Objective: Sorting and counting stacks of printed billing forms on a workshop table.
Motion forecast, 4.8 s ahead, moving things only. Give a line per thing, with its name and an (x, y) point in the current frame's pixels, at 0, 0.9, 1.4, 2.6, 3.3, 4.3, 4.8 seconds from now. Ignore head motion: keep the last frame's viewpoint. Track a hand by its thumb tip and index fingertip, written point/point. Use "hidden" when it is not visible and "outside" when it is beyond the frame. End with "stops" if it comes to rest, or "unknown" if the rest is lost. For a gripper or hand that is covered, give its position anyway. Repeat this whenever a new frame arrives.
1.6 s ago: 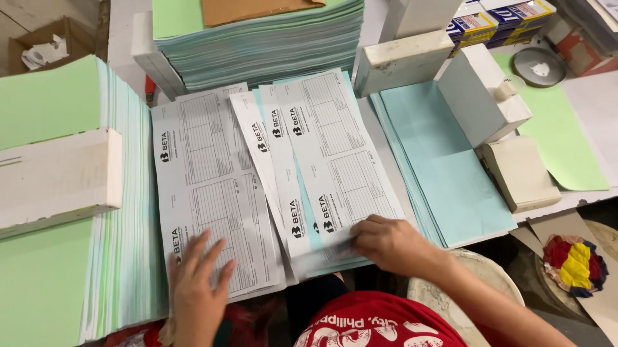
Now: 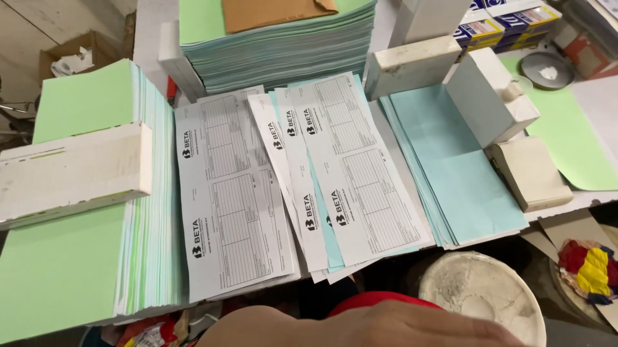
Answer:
bunch of white and blue forms: (338, 173) (324, 170) (333, 181) (338, 179) (336, 170) (332, 165) (328, 157)
left hand: outside (373, 278)/(363, 239) (347, 234)/(345, 220) (356, 241)/(373, 217) (359, 235)/(360, 208) (343, 224)/(350, 197) (354, 236)/(353, 208)
right hand: (515, 240)/(520, 189) (393, 247)/(401, 217) (410, 199)/(401, 189) (395, 230)/(408, 235) (398, 220)/(401, 236) (399, 227)/(411, 234) (400, 215)/(414, 224)

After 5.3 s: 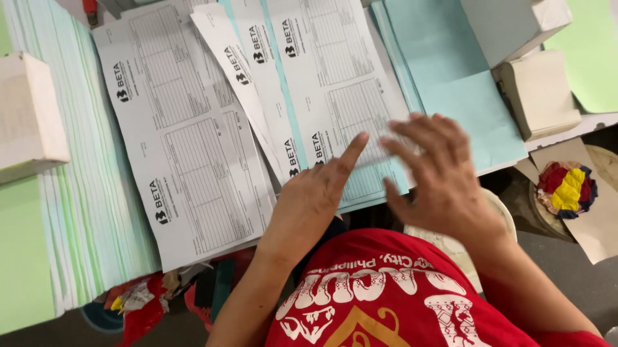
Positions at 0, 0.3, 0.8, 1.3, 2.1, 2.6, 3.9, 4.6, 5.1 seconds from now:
bunch of white and blue forms: (309, 92) (304, 99) (378, 80) (382, 41) (386, 23) (324, 94) (309, 100) (365, 49) (284, 97)
white printed form sheet: (183, 130) (183, 130) (183, 130) (165, 147) (150, 137) hidden hidden hidden hidden
white printed form sheet: hidden hidden hidden hidden hidden (181, 142) (181, 142) (181, 136) (299, 214)
left hand: (332, 189)/(355, 138) (346, 197)/(353, 173) (231, 268)/(222, 241) (216, 275)/(208, 270) (156, 241)/(124, 218) (335, 218)/(332, 216) (359, 202)/(351, 183) (234, 242)/(231, 237) (338, 229)/(349, 210)
right hand: (391, 169)/(401, 134) (365, 192)/(353, 159) (426, 133)/(436, 129) (442, 87)/(481, 33) (452, 57)/(441, 28) (353, 211)/(341, 199) (361, 193)/(359, 180) (422, 89)/(418, 78) (361, 197)/(351, 184)

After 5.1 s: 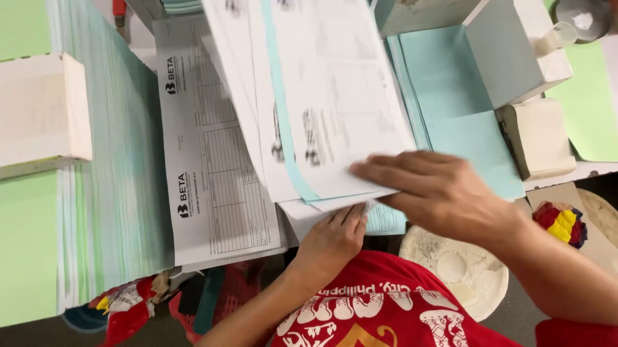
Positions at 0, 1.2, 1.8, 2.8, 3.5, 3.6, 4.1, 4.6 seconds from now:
bunch of white and blue forms: (314, 96) (390, 81) (439, 38) (321, 106) (410, 53) (403, 50) (428, 29) (321, 107)
white printed form sheet: (208, 149) (209, 132) (254, 112) hidden hidden hidden hidden hidden
white printed form sheet: hidden hidden (206, 187) (206, 187) (205, 134) (206, 137) (209, 99) (321, 208)
left hand: (345, 233)/(358, 215) (233, 256)/(223, 254) (320, 187)/(352, 165) (364, 206)/(359, 198) (224, 260)/(226, 251) (223, 256)/(222, 253) (189, 195)/(171, 168) (349, 222)/(354, 209)
right hand: (379, 202)/(371, 188) (447, 122)/(472, 89) (461, 85)/(460, 59) (382, 213)/(368, 173) (476, 89)/(493, 75) (478, 82)/(500, 59) (495, 57)/(496, 38) (378, 194)/(365, 193)

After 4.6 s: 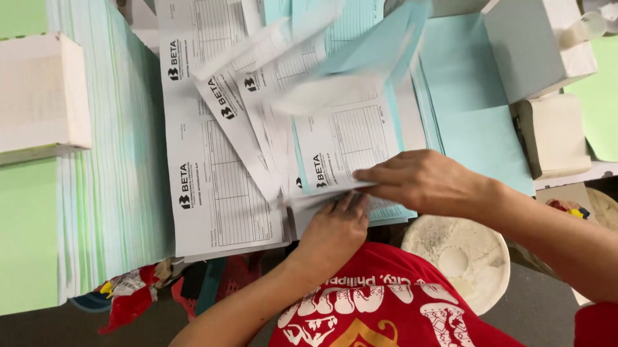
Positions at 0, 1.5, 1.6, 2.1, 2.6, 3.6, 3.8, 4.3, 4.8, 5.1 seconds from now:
bunch of white and blue forms: (328, 106) (390, 70) (379, 79) (407, 38) (300, 102) (324, 108) (347, 100) (355, 95) (469, 36) (292, 107)
white printed form sheet: (212, 159) (217, 128) (215, 135) (224, 117) (336, 199) hidden hidden hidden hidden hidden
white printed form sheet: hidden hidden hidden hidden (203, 179) (203, 179) (203, 179) (195, 151) (276, 139) (331, 214)
left hand: (351, 222)/(356, 210) (233, 243)/(234, 236) (234, 246)/(225, 240) (222, 192)/(210, 152) (358, 219)/(362, 202) (337, 234)/(334, 192) (252, 246)/(251, 206) (234, 239)/(213, 237) (330, 204)/(371, 190) (360, 236)/(371, 205)
right hand: (382, 196)/(369, 194) (463, 112)/(445, 100) (446, 129)/(440, 109) (482, 81)/(473, 54) (395, 182)/(371, 172) (392, 175)/(393, 162) (406, 148)/(416, 133) (418, 135)/(407, 125) (514, 112)/(499, 71) (372, 180)/(360, 173)

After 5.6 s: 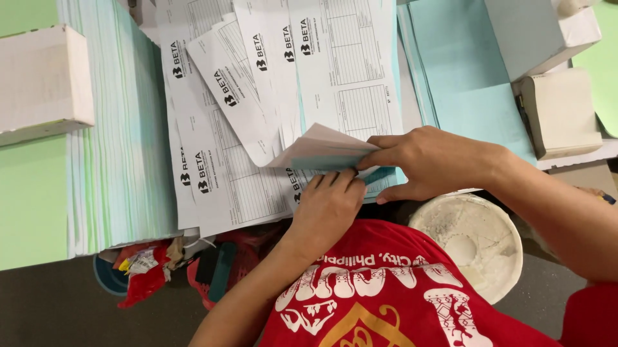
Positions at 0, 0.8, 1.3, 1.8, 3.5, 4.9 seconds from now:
bunch of white and blue forms: (314, 87) (338, 91) (381, 55) (414, 2) (263, 10) (247, 78)
white printed form sheet: (227, 164) (227, 164) (210, 127) (288, 122) hidden hidden
left hand: (359, 195)/(354, 188) (280, 227)/(269, 186) (251, 199)/(250, 185) (356, 204)/(367, 197) (153, 180)/(135, 147) (195, 205)/(153, 164)
right hand: (383, 203)/(359, 166) (409, 139)/(412, 132) (440, 42)/outside (500, 101)/(481, 47) outside (423, 172)/(499, 120)

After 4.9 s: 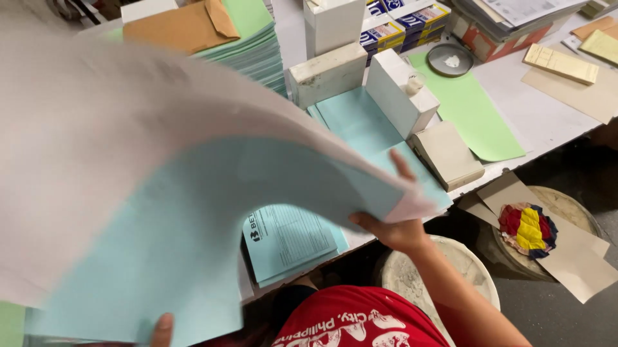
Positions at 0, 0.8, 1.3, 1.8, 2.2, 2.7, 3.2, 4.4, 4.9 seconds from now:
bunch of white and blue forms: (193, 183) (253, 193) (293, 180) (241, 203) (248, 226) (235, 202) (248, 213) (258, 220) (268, 152)
left hand: (170, 306)/(126, 277) (202, 288)/(174, 277) (200, 285)/(187, 280) (187, 288)/(151, 285) (138, 292)/(126, 282) (138, 290)/(132, 285) (168, 296)/(117, 305) (197, 227)/(171, 218) (135, 106)/(89, 77)
right hand: (353, 215)/(386, 162) (342, 215)/(362, 183) (344, 211)/(350, 193) (348, 210)/(360, 194) (351, 184)/(359, 164) (366, 195)/(358, 192) (372, 204)/(377, 186) (268, 194)/(253, 169) (318, 39)/(339, 71)

